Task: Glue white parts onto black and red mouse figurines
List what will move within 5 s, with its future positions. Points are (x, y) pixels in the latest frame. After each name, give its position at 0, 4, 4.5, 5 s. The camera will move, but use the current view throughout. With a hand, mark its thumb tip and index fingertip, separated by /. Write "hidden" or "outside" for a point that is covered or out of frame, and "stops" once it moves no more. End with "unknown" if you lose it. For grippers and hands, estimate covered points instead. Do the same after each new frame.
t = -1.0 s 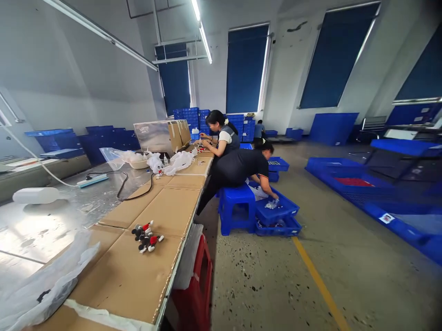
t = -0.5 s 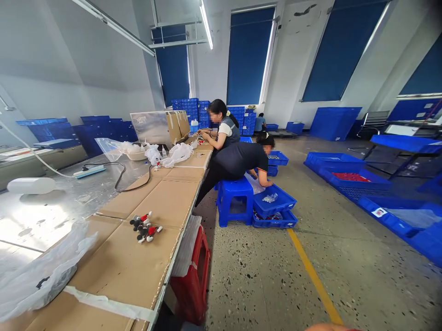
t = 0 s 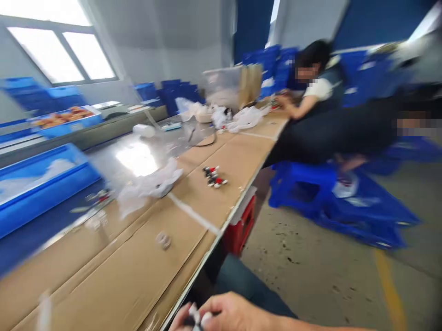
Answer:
black and white mouse figurine with grey cup: (195, 318) hidden hidden outside
tiny black plastic part: hidden hidden (195, 233) (189, 239)
right hand: outside/(196, 328) (195, 218)/(198, 215) (193, 233)/(198, 235) (184, 238)/(192, 240)

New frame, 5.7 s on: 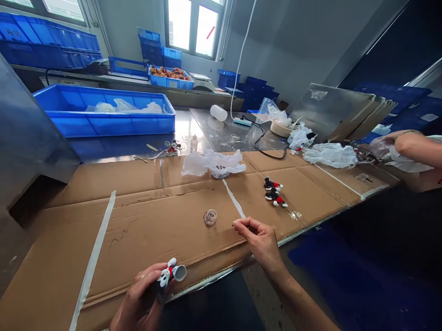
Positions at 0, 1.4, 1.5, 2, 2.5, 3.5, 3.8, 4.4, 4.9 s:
black and white mouse figurine with grey cup: (168, 277) (166, 283) (167, 282) (161, 283) (165, 282) outside outside stops
tiny black plastic part: (233, 224) (208, 216) (208, 216) (214, 214) (213, 215) hidden hidden hidden hidden
left hand: (166, 287)/(162, 272) (166, 285)/(160, 278) (167, 285)/(161, 276) (165, 284)/(143, 266) (168, 287)/(158, 273) outside outside outside outside
right hand: (234, 221)/(232, 228) (209, 211)/(212, 219) (208, 210)/(212, 220) (213, 207)/(218, 215) (210, 209)/(218, 216) outside outside outside outside

